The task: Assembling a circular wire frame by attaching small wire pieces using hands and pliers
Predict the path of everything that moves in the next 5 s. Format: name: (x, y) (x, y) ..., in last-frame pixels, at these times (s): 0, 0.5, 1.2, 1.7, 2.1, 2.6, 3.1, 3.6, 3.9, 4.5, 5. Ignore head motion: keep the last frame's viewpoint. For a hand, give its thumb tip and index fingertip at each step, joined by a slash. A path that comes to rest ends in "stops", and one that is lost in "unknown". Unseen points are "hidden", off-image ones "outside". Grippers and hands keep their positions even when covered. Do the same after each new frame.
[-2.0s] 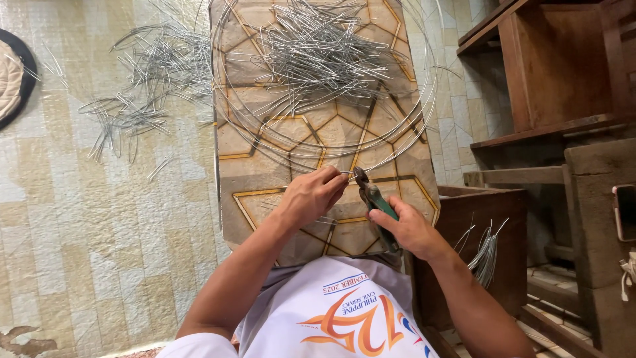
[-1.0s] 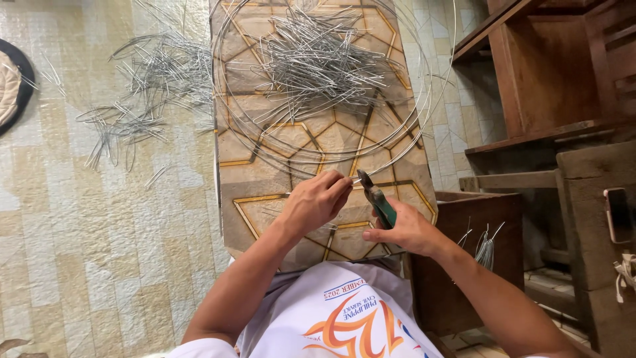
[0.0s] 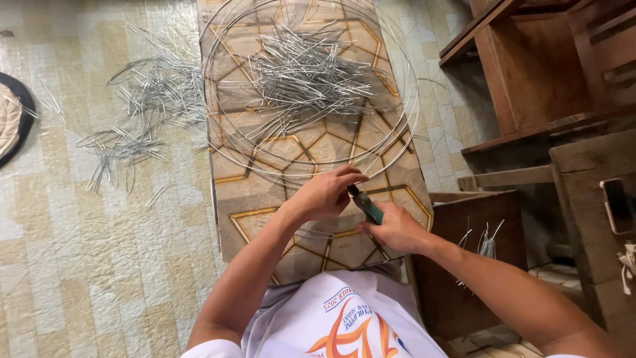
large circular wire coil: (310, 85) (314, 84) (311, 86) (315, 90) (320, 88) (321, 86) (326, 99) (322, 96) stops
small bunch of short wire pieces: (313, 234) (313, 234) (313, 234) (313, 234) (313, 234) (313, 234) (313, 234) (313, 234) (291, 205) (252, 151) (302, 162)
left hand: (346, 195)/(365, 179) (344, 196)/(366, 180) (341, 199)/(363, 187) (353, 156)/(382, 118) (330, 205)/(325, 164) (302, 173)/(298, 174) (229, 144)/(232, 128) (279, 197)/(277, 184) (323, 244)/(326, 236) (233, 144)/(238, 139) (281, 153)/(284, 143)
right hand: (359, 227)/(373, 228) (358, 223)/(370, 222) (387, 180)/(378, 155) (371, 165)/(372, 158) (367, 167)/(367, 164) (362, 178)/(355, 177) (287, 194)/(291, 195) (339, 177)/(335, 171) (337, 176)/(331, 167) (341, 170)/(346, 167) (338, 174)/(344, 170)

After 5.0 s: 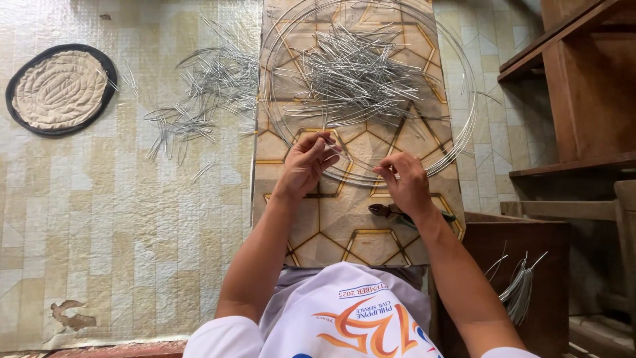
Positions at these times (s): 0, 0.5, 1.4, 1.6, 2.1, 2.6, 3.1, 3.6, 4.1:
small bunch of short wire pieces: (340, 151) (347, 156) (354, 157) (355, 157) (355, 158) (356, 157) (358, 158) (367, 168) (368, 173)
left hand: (321, 140)/(325, 132) (330, 146)/(335, 136) (328, 142)/(333, 135) (327, 141)/(332, 135) (323, 142)/(328, 138) (326, 142)/(330, 137) (330, 143)/(334, 139) (361, 158)/(360, 146) (360, 178)/(359, 177)

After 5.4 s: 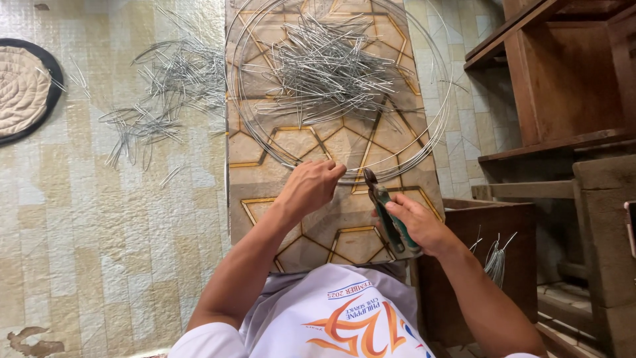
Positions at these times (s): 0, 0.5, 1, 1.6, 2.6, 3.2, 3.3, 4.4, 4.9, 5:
green-handled cutting pliers: (388, 212) (384, 210) (380, 199) (390, 204) (400, 236) stops
small bunch of short wire pieces: (350, 171) (350, 172) (351, 172) (341, 172) hidden (324, 184) (325, 185) (338, 171) (355, 175) (354, 175)
left hand: (335, 180)/(335, 179) (336, 181)/(335, 180) (334, 182)/(334, 182) (325, 183)/(332, 180) (244, 158)/(247, 152) (331, 185)/(334, 178) (332, 188)/(335, 180) (342, 179)/(343, 175) (361, 180)/(361, 177) (364, 184)/(363, 179)
right hand: (382, 202)/(377, 212) (380, 202)/(376, 210) (378, 203)/(382, 211) (388, 210)/(393, 215) (358, 190)/(358, 187) (339, 186)/(335, 185) (340, 185)/(336, 185) (344, 178)/(348, 171) (362, 175)/(379, 164) (359, 176)/(379, 164)

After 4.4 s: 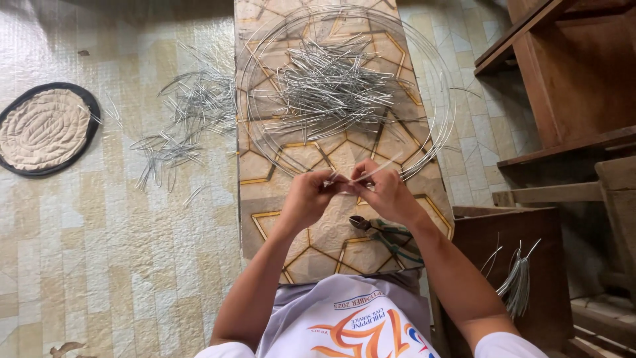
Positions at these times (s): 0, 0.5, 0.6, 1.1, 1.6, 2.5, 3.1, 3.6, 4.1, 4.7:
small bunch of short wire pieces: (343, 180) (360, 184) (359, 184) (367, 187) (369, 186) (365, 192) (363, 193) (351, 190) (349, 198) (333, 209)
left hand: (348, 188)/(348, 184) (366, 188)/(365, 185) (369, 192)/(367, 187) (366, 197)/(364, 190) (365, 197)/(363, 188) (358, 195)/(366, 189) (358, 194)/(365, 190) (346, 193)/(350, 186) (339, 202)/(340, 201) (336, 209)/(334, 211)
right hand: (348, 187)/(353, 180) (367, 184)/(384, 172) (364, 185)/(385, 172) (369, 179)/(382, 174) (369, 177)/(377, 176) (369, 178)/(374, 180) (369, 178)/(374, 180) (396, 170)/(394, 168) (380, 181)/(384, 179) (362, 203)/(360, 193)

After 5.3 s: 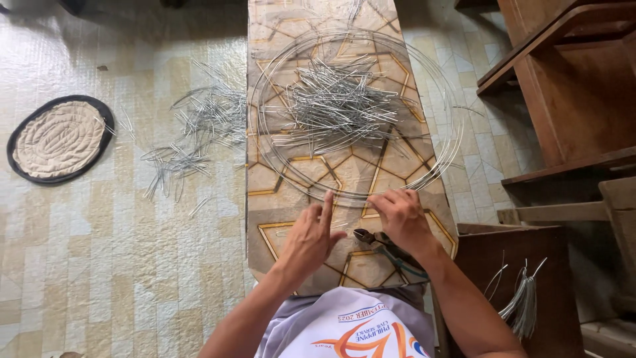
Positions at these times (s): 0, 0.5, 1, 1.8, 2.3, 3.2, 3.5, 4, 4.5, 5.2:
green-handled cutting pliers: (389, 250) (389, 250) (389, 250) (389, 250) (389, 250) (382, 243) (382, 234) (373, 226) (368, 221) (368, 214)
small bunch of short wire pieces: (336, 226) hidden hidden hidden (324, 213) (328, 208) (327, 207) hidden hidden hidden
left hand: (347, 230)/(330, 193) (339, 223)/(337, 219) (341, 229)/(333, 224) (338, 225)/(330, 212) (328, 213)/(325, 201) (333, 196)/(333, 193) (332, 197)/(329, 196) stops
right hand: (370, 206)/(369, 205) (357, 215)/(353, 214) (348, 225)/(350, 224) (346, 221)/(350, 216) (360, 208)/(357, 206) (392, 263)/(398, 250) (394, 247)/(399, 244) (386, 225)/(380, 230) (381, 222)/(373, 228) (366, 225)/(374, 218)

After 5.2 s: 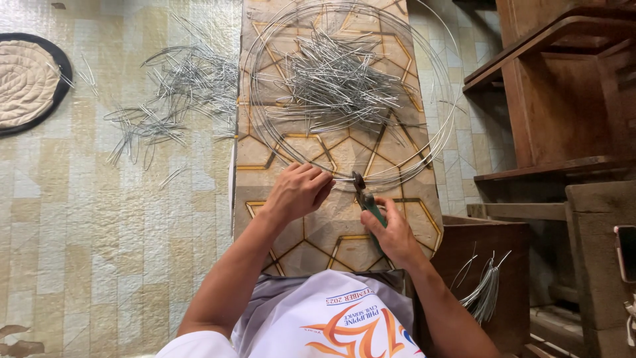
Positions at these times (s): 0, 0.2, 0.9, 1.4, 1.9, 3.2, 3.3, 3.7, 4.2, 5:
green-handled cutting pliers: (369, 202) (369, 204) (370, 215) (370, 211) (366, 210) (383, 234) stops
large circular wire coil: (351, 92) (349, 94) (344, 101) (350, 103) (345, 98) (354, 97) (356, 96) (360, 98) (366, 99) (354, 95)
left hand: (331, 182)/(328, 182) (349, 189)/(352, 167) (372, 185)/(370, 179) (370, 184)/(365, 184) (365, 194)/(363, 182) (368, 194)/(360, 190) (362, 182)/(359, 176) (385, 132)/(392, 118) (371, 183)/(370, 180) (360, 196)/(360, 192)
right hand: (361, 213)/(367, 206) (350, 224)/(361, 212) (346, 228)/(361, 222) (351, 223)/(364, 217) (353, 214)/(363, 211) (389, 177)/(387, 173) (389, 178)/(387, 175) (393, 178)/(391, 173) (397, 183)/(385, 176) (454, 126)/(466, 133)

